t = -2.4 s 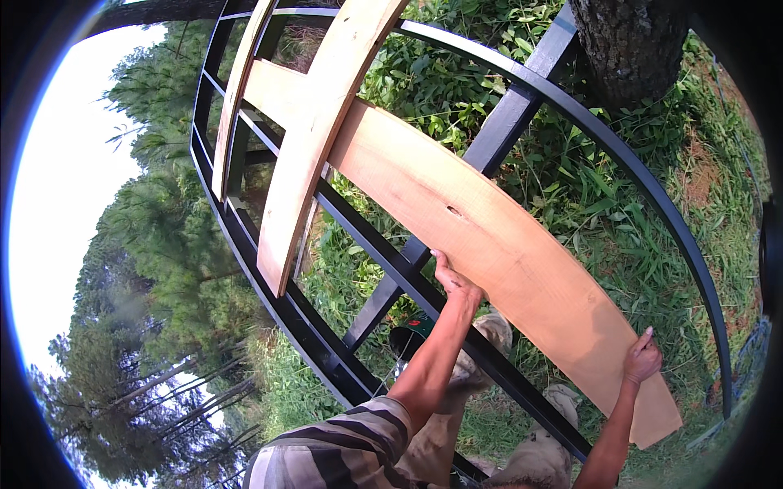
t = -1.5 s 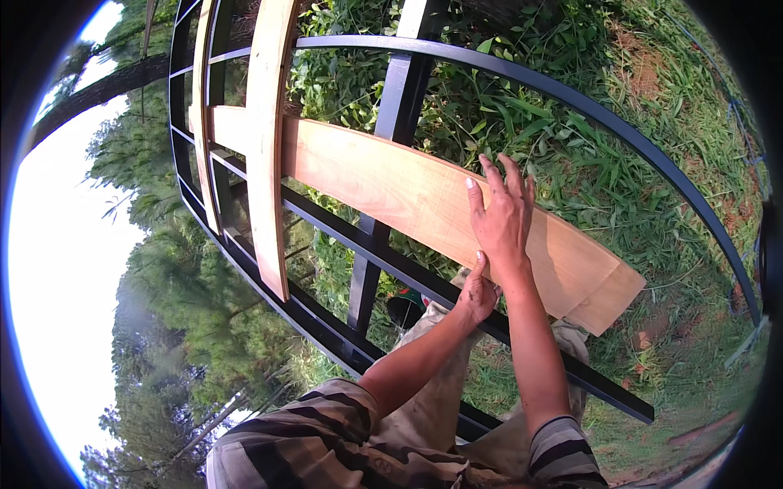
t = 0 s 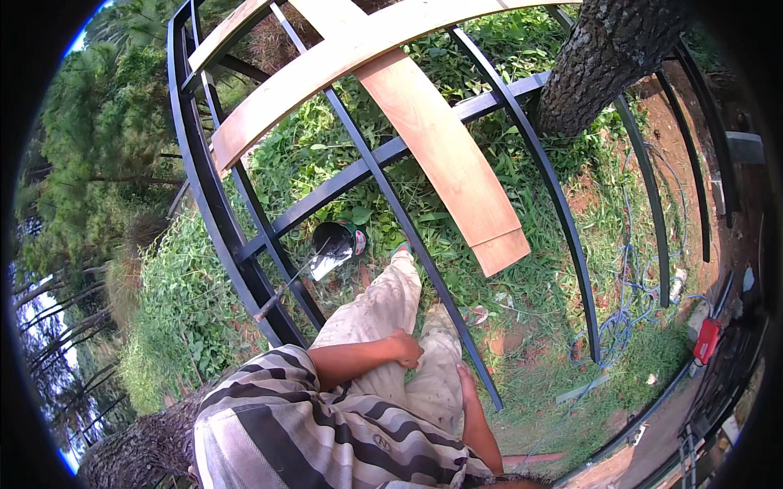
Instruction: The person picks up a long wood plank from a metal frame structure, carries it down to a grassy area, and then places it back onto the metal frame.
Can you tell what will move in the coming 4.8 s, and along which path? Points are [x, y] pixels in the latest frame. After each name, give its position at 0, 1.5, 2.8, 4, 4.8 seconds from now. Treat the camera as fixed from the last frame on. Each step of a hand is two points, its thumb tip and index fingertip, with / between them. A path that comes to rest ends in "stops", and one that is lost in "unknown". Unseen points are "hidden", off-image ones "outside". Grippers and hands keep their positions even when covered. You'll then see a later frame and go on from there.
left hand: [417, 368]/[414, 355] [384, 85]/[371, 113] outside outside outside
right hand: [459, 364]/[458, 360] [412, 28]/[424, 34] outside outside outside

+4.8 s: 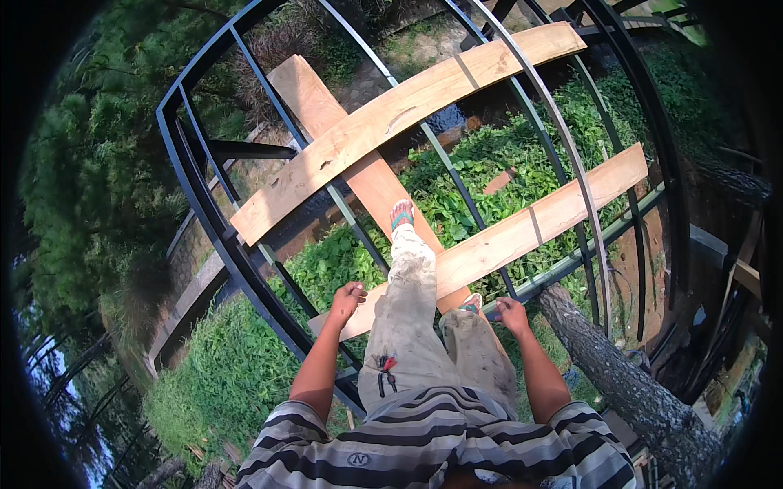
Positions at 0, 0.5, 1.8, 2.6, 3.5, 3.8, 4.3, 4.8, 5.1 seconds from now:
knotty wood planks, stacked pair: [398, 108] [398, 108] [371, 129] [344, 173] [321, 218] [309, 233] [310, 225] [323, 240] [336, 229]
left hand: [361, 284]/[364, 285] [362, 223]/[366, 227] [377, 218]/[379, 215] [341, 321]/[343, 314] [416, 370]/[421, 368] [432, 353]/[431, 355] [437, 330]/[422, 331] [422, 304]/[407, 296] [422, 309]/[410, 300]
right hand: [499, 303]/[498, 301] [447, 220]/[445, 219] [480, 109]/[475, 117] [419, 180]/[425, 175] [381, 241]/[391, 231] [371, 235]/[385, 224] [371, 237]/[386, 217] [369, 239]/[382, 216] [369, 240]/[378, 234]

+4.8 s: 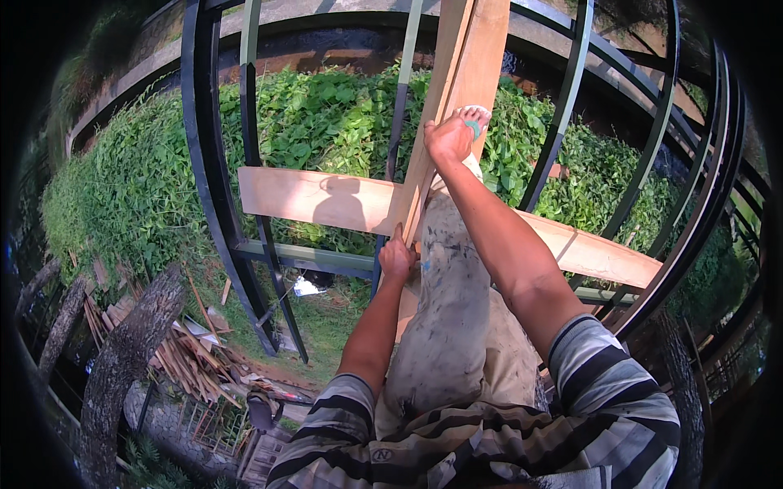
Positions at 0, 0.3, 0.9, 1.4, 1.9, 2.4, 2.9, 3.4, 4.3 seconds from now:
knotty wood planks, stacked pair: [440, 86] [433, 90] [425, 54] [416, 95] [415, 132] [445, 124] [459, 116] [460, 109] [475, 96]
left hand: [412, 246]/[398, 222] [405, 249]/[397, 228] [397, 241]/[384, 231] [403, 229]/[385, 225] [412, 240]/[396, 233] [441, 244]/[420, 225] [462, 239]/[435, 211] [452, 232]/[441, 207] [437, 329]/[431, 322]
right hand: [424, 124]/[462, 112] [425, 127]/[441, 128] [490, 348]/[496, 340] [457, 417]/[460, 411] [538, 387]/[551, 376] [531, 442]/[544, 422] [557, 405]/[561, 394] [577, 376]/[572, 371] [547, 368]/[556, 341]

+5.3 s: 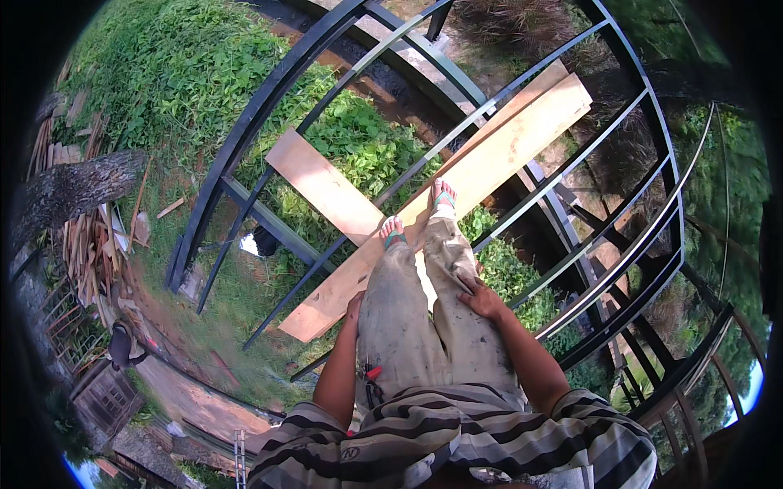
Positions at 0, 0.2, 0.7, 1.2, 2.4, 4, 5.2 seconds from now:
left hand: [367, 290]/[374, 291] [372, 285]/[378, 284] [366, 313]/[376, 311] [367, 327]/[372, 323] [384, 345]/[388, 337] [320, 334]/[321, 329] [244, 265]/[244, 263]
right hand: [457, 295]/[459, 273] [463, 290]/[464, 269] [467, 288]/[464, 269] [448, 286]/[446, 263] [418, 302]/[416, 283] [105, 369]/[102, 367] [290, 338]/[291, 333]

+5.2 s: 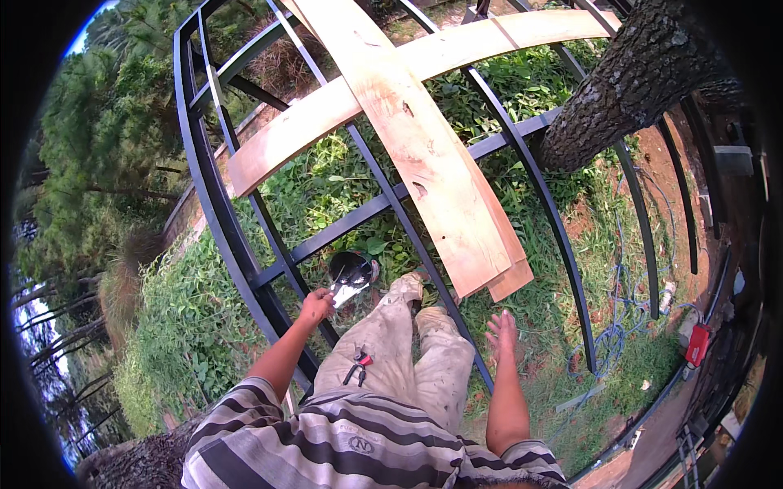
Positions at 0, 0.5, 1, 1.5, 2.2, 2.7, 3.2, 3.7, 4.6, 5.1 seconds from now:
knotty wood planks, stacked pair: [398, 108] [409, 104] [430, 95] [426, 68] [384, 72] [389, 74] [399, 56] [367, 45] [317, 53] [338, 52]
smooth pale wood planks, stacked pair: [428, 56] [428, 56] [428, 56] [392, 80] [422, 207] [418, 209] [391, 156] [395, 198] [399, 208] [401, 213]
left hand: [331, 294]/[334, 295] [319, 294]/[323, 293] [261, 187]/[276, 196] [259, 178]/[265, 180] [323, 338]/[346, 322] [319, 327]/[339, 314] [265, 304]/[279, 288] [312, 320]/[323, 308] [318, 341]/[328, 330] [327, 338]/[339, 326]
right hand: [506, 310]/[505, 311] [506, 264]/[503, 263] [528, 273]/[518, 274] [552, 281]/[542, 280] [538, 281]/[529, 280] [530, 286]/[519, 274] [558, 279]/[549, 253] [472, 225]/[490, 212] [330, 162]/[345, 165] [355, 162]/[362, 166]

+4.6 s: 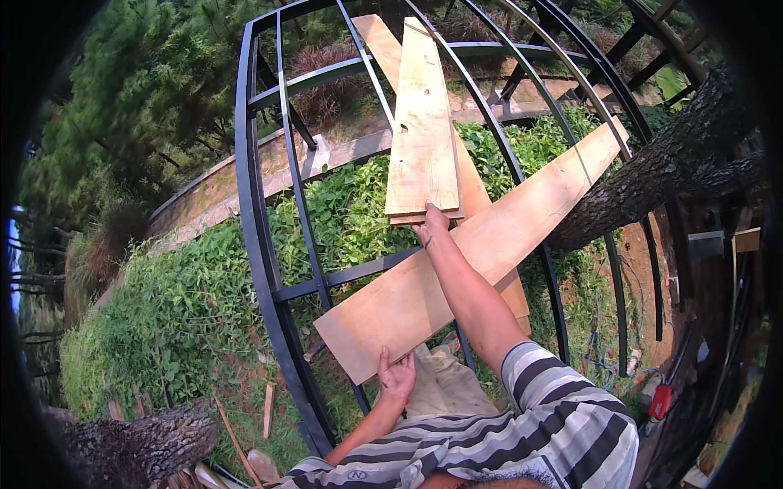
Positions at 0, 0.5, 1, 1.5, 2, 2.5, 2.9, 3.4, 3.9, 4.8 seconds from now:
knotty wood planks, stacked pair: [422, 104] [435, 110] [437, 122] [453, 139] [459, 133] [494, 137] [506, 153] [514, 164] stops
smooth pale wood planks, stacked pair: [483, 248] [490, 252] [478, 260] [490, 257] [508, 235] [510, 229] [522, 229] stops
right hand: [428, 199]/[431, 205] [443, 205]/[440, 210] [427, 202]/[428, 208] [461, 280]/[455, 276] [449, 254]/[443, 249] [525, 246]/[529, 245] [531, 257]/[532, 255] [538, 298]/[543, 307] [522, 316]/[535, 314] [535, 278]/[541, 285]

